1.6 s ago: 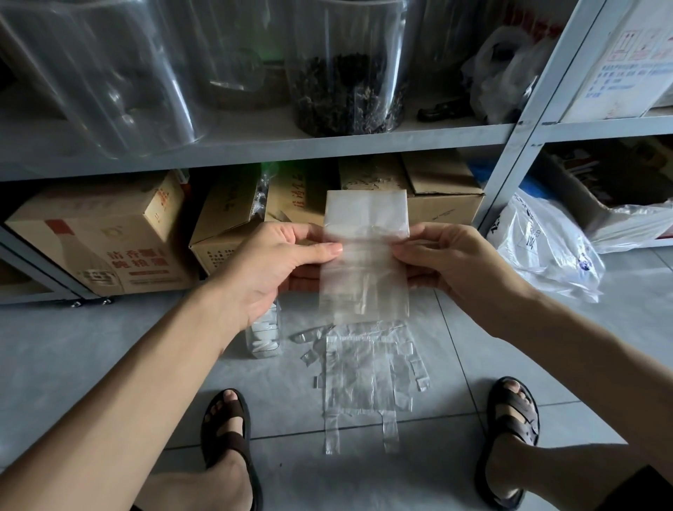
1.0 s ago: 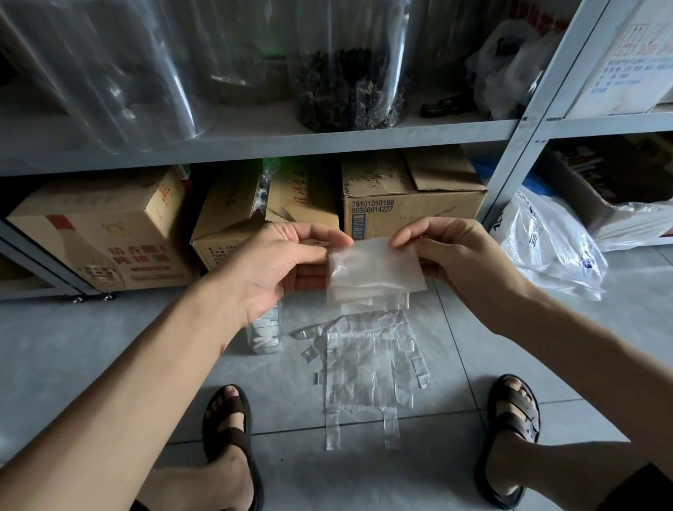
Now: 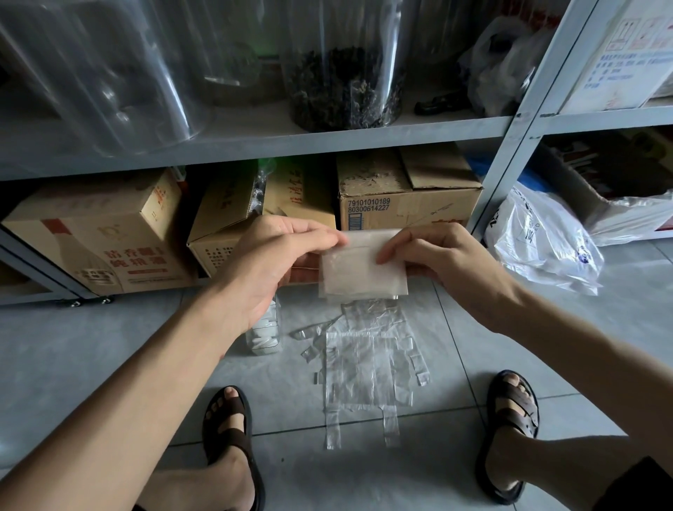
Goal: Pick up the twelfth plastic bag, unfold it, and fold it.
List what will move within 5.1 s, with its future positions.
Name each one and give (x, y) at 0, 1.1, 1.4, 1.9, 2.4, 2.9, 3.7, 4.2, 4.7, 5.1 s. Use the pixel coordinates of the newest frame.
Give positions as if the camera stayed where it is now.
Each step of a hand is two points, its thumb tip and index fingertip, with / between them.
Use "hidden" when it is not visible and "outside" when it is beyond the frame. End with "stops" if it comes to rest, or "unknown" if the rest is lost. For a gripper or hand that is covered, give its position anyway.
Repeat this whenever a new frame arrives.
translucent plastic bag: (363, 266) (356, 265) (359, 259) (360, 259) (364, 274) (368, 273) (355, 271) (360, 238) (354, 272) (358, 263)
left hand: (334, 248)/(346, 245) (341, 255)/(343, 253) (341, 254)/(340, 249) (341, 262)/(341, 247) (326, 261)/(339, 262) (350, 277)/(356, 267) (339, 283)/(344, 260) (347, 239)/(343, 239) (354, 265)/(354, 264) (358, 270)/(354, 260)
right hand: (392, 255)/(380, 266) (370, 272)/(358, 271) (375, 268)/(383, 270) (379, 267)/(376, 263) (392, 262)/(378, 269) (395, 265)/(381, 271) (376, 298)/(370, 283) (373, 272)/(371, 259) (368, 273)/(362, 268) (373, 270)/(369, 268)

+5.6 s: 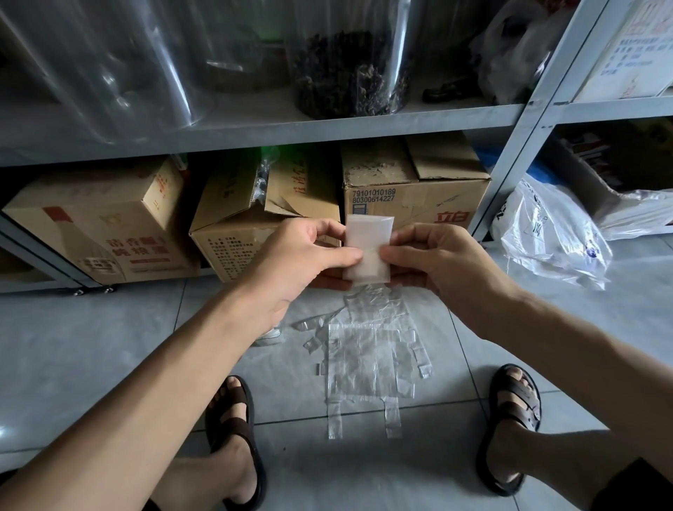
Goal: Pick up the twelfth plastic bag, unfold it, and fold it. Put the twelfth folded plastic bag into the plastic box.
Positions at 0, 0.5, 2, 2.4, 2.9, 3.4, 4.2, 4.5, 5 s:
translucent plastic bag: (368, 250) (374, 256) (377, 265) (368, 258) (342, 250) (266, 216) (258, 298) (259, 300) (261, 302)
left hand: (360, 260)/(358, 247) (355, 257)/(364, 246) (367, 271)/(367, 255) (362, 270)/(362, 252) (339, 266)/(341, 243) (268, 235)/(265, 201) (242, 307)/(242, 299) (240, 307)/(246, 303) (241, 306)/(246, 305)
right hand: (382, 256)/(384, 252) (387, 253)/(386, 255) (395, 254)/(379, 263) (371, 271)/(375, 261) (350, 264)/(363, 253) (273, 238)/(288, 213) (275, 301)/(267, 304) (270, 306)/(258, 302) (267, 319)/(262, 320)

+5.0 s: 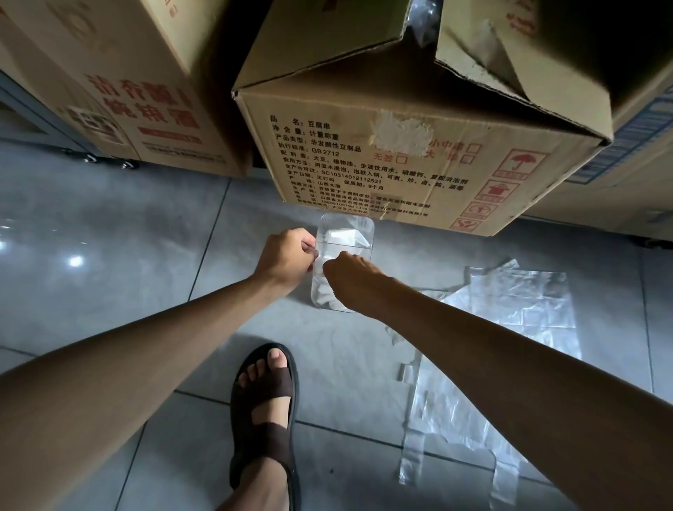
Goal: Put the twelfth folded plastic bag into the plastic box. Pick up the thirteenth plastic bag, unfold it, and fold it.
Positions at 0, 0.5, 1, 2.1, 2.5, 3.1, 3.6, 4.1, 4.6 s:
translucent plastic bag: (463, 398) (463, 398) (463, 398) outside hidden hidden hidden hidden hidden
left hand: (308, 252)/(315, 251) (338, 250)/(338, 228) (431, 328)/(435, 326) (550, 272)/(515, 299) unknown
right hand: (345, 283)/(336, 280) (433, 286)/(417, 277) (495, 372)/(503, 345) outside unknown

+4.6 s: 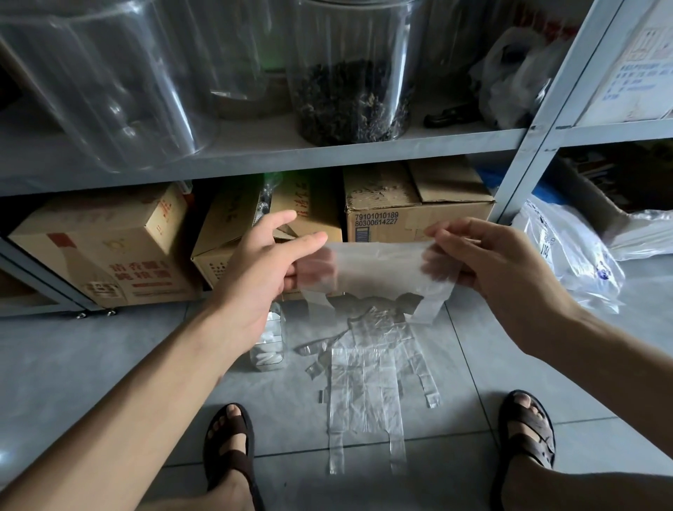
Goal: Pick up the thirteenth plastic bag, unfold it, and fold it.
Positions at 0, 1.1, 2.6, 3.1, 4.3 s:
translucent plastic bag: (376, 272) (378, 258) (377, 273) (375, 283) (383, 303)
left hand: (326, 242)/(306, 214) (324, 244)/(321, 225) (319, 224)/(328, 219) (311, 236)/(317, 232) (362, 277)/(370, 282)
right hand: (439, 236)/(427, 237) (428, 247)/(432, 234) (439, 234)/(438, 228) (435, 238)/(437, 234) (408, 262)/(408, 262)

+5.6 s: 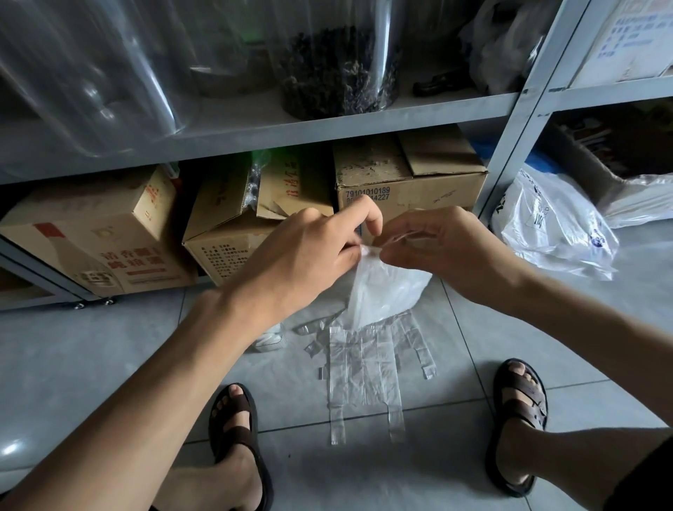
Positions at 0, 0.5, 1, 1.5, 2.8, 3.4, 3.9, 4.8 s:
translucent plastic bag: (383, 287) (380, 272) (384, 277) (350, 261) (395, 258) (370, 260) (372, 259) (375, 253)
left hand: (360, 254)/(373, 229) (349, 222)/(367, 223) (370, 214)/(374, 220) (342, 185)/(334, 198) (384, 251)/(384, 266) (351, 224)/(360, 247) (353, 240)/(356, 246) (346, 246)/(357, 231)
right hand: (377, 258)/(374, 249) (383, 244)/(386, 244) (380, 247)/(381, 247) (393, 297)/(389, 294) (402, 224)/(387, 232) (394, 241)/(385, 242) (397, 242)/(386, 238) (409, 233)/(405, 228)

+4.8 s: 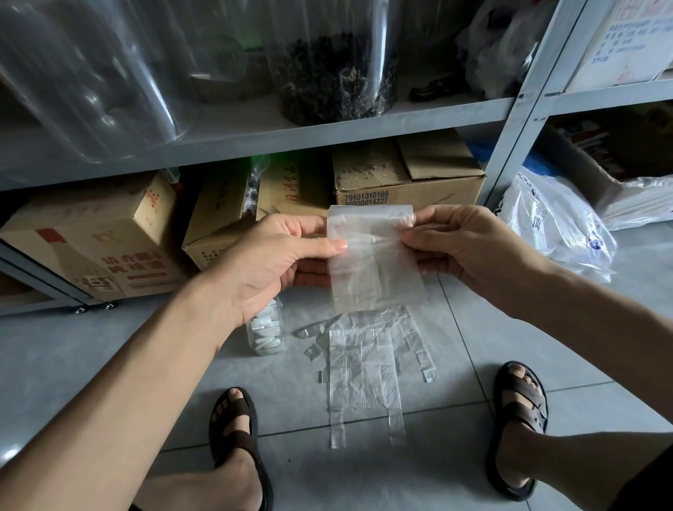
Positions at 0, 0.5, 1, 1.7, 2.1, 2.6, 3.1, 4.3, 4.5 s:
translucent plastic bag: (372, 258) (372, 240) (376, 269) (380, 267) (381, 262) (374, 235) (369, 261) (370, 247) (369, 247)
left hand: (343, 252)/(354, 237) (335, 250)/(346, 235) (329, 256)/(350, 255) (332, 236)/(357, 247) (360, 261)/(361, 244) (366, 274)/(361, 220) (354, 231)/(343, 220) (347, 256)/(348, 242) (343, 256)/(344, 242)
right hand: (405, 239)/(401, 234) (408, 237)/(407, 234) (412, 244)/(402, 246) (418, 240)/(405, 244) (421, 232)/(405, 241) (395, 264)/(394, 243) (401, 263)/(393, 244) (389, 255)/(390, 250) (391, 252)/(395, 244)

